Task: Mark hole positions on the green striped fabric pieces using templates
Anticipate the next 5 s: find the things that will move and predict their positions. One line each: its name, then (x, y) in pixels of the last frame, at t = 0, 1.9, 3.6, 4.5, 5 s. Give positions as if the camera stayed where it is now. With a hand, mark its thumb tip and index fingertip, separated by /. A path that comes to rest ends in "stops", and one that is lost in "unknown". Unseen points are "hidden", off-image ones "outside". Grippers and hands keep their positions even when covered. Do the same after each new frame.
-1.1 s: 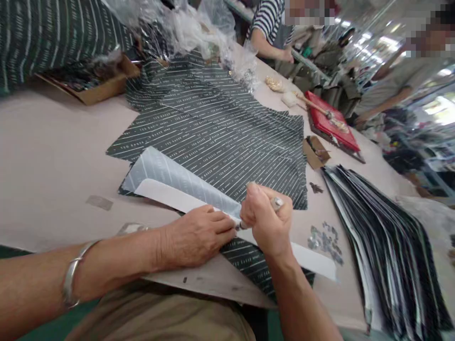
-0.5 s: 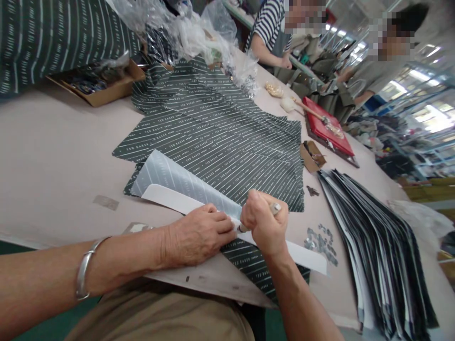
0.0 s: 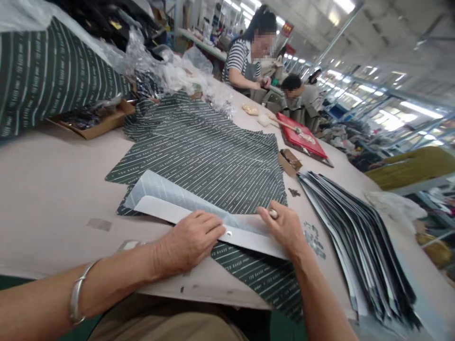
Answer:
white-handled metal-tipped tool: (273, 214) (284, 220) stops
green striped fabric piece with white strip: hidden (210, 156) hidden (224, 261) (223, 263)
left hand: (216, 238)/(222, 236) (226, 218)/(236, 208) unknown
right hand: (258, 209)/(272, 223) (311, 196)/(310, 201) (340, 200)/(334, 204) (235, 237)/(230, 238) (234, 240)/(228, 241)

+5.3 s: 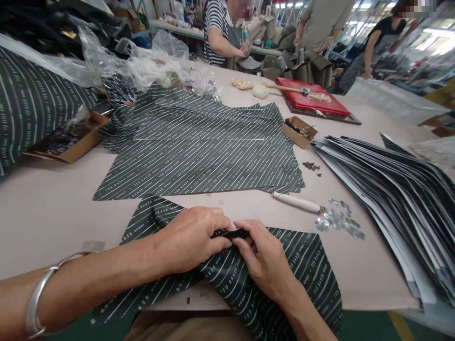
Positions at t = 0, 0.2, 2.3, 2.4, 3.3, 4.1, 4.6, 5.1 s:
white-handled metal-tipped tool: (298, 203) (298, 203) (298, 203) (298, 203) (298, 203) (298, 203) (286, 198) (283, 223)
green striped fabric piece with white strip: (224, 270) (224, 271) hidden hidden (211, 261) (203, 264) (201, 252) (199, 241)
small silver washer: hidden hidden hidden (323, 223) (257, 232) (233, 231) hidden hidden
right hand: (239, 238)/(233, 227) (240, 241)/(234, 242) (341, 234)/(332, 229) (332, 230)/(324, 225) (257, 232)/(257, 236) (238, 233)/(234, 240) (283, 199)/(278, 193) (332, 200)/(320, 228)

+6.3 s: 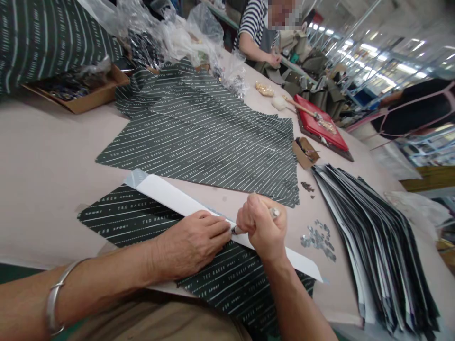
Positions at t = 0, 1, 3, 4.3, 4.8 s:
white-handled metal-tipped tool: (256, 221) (267, 228) (278, 217) stops
green striped fabric piece with white strip: (213, 144) (213, 144) (213, 144) (207, 140) (221, 173)
small dark metal snap: hidden hidden (316, 196) (302, 250) (346, 263)
left hand: (224, 244)/(231, 239) (221, 243)/(222, 244) (230, 194)/(235, 181) (216, 136)/(212, 132) (257, 113)/(232, 124)
right hand: (250, 196)/(254, 226) (270, 202)/(270, 232) (323, 194)/(322, 195) (305, 255)/(291, 249) (355, 271)/(345, 262)

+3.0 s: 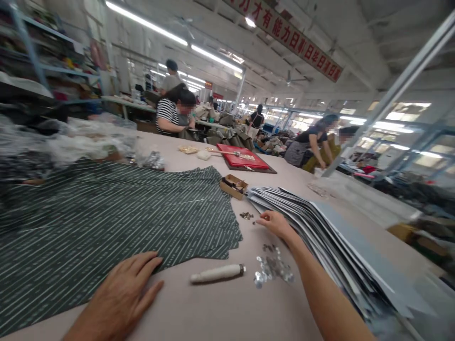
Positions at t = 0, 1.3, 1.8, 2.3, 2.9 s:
green striped fabric piece with white strip: (121, 227) (112, 233) (35, 324) outside outside
small dark metal snap: (255, 223) (251, 303) (285, 288) (256, 334) outside
left hand: (155, 285)/(158, 264) (122, 223)/(117, 221) (51, 246)/(66, 244) outside outside
right hand: (257, 219)/(259, 218) (250, 311)/(245, 308) (288, 296)/(287, 286) (255, 337)/(259, 323) outside

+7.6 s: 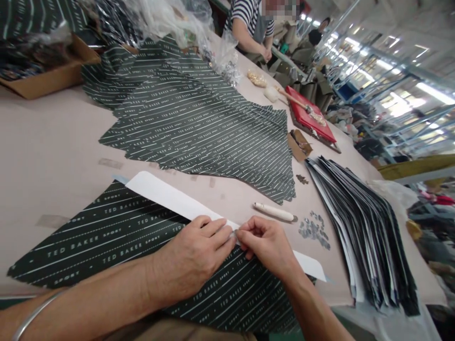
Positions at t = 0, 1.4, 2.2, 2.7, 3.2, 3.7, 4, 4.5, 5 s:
white-handled metal-tipped tool: (275, 212) (275, 212) (275, 212) (274, 209) (276, 243) (273, 242) (276, 256) (237, 202) (255, 217)
left hand: (226, 252)/(236, 240) (225, 254)/(233, 241) (225, 251)/(237, 240) (224, 250)/(236, 239) (227, 251)/(236, 241) (228, 250)/(236, 239) (228, 247)/(232, 243) (225, 252)/(229, 247) (224, 252)/(228, 247)
right hand: (238, 233)/(241, 239) (239, 232)/(238, 237) (246, 232)/(235, 231) (267, 210)/(265, 205) (329, 225)/(306, 253) (311, 222)/(297, 251) (276, 241)/(274, 270) (213, 176)/(233, 206) (247, 186)/(260, 221)

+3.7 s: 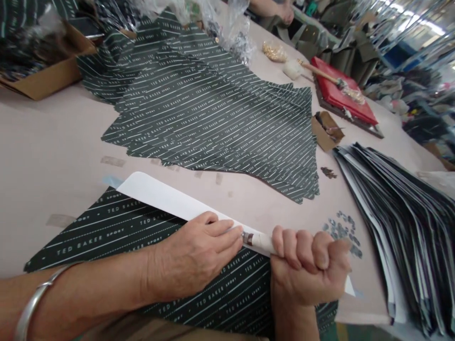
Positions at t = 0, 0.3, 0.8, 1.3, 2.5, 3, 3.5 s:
white-handled metal-tipped tool: (288, 249) (291, 273) (241, 210) (262, 228) (300, 205) stops
green striped fabric piece with white strip: (196, 265) (196, 267) (200, 259) (202, 261) (380, 211) outside outside
left hand: (234, 255)/(244, 243) (234, 253)/(240, 246) (231, 256)/(236, 250) (230, 256)/(235, 250) (243, 182)/(262, 167) unknown
right hand: (341, 234)/(319, 267) (291, 266)/(287, 297) (209, 176)/(236, 213) (252, 190)/(270, 235) (425, 180)/(393, 181) outside (377, 180)/(380, 180)

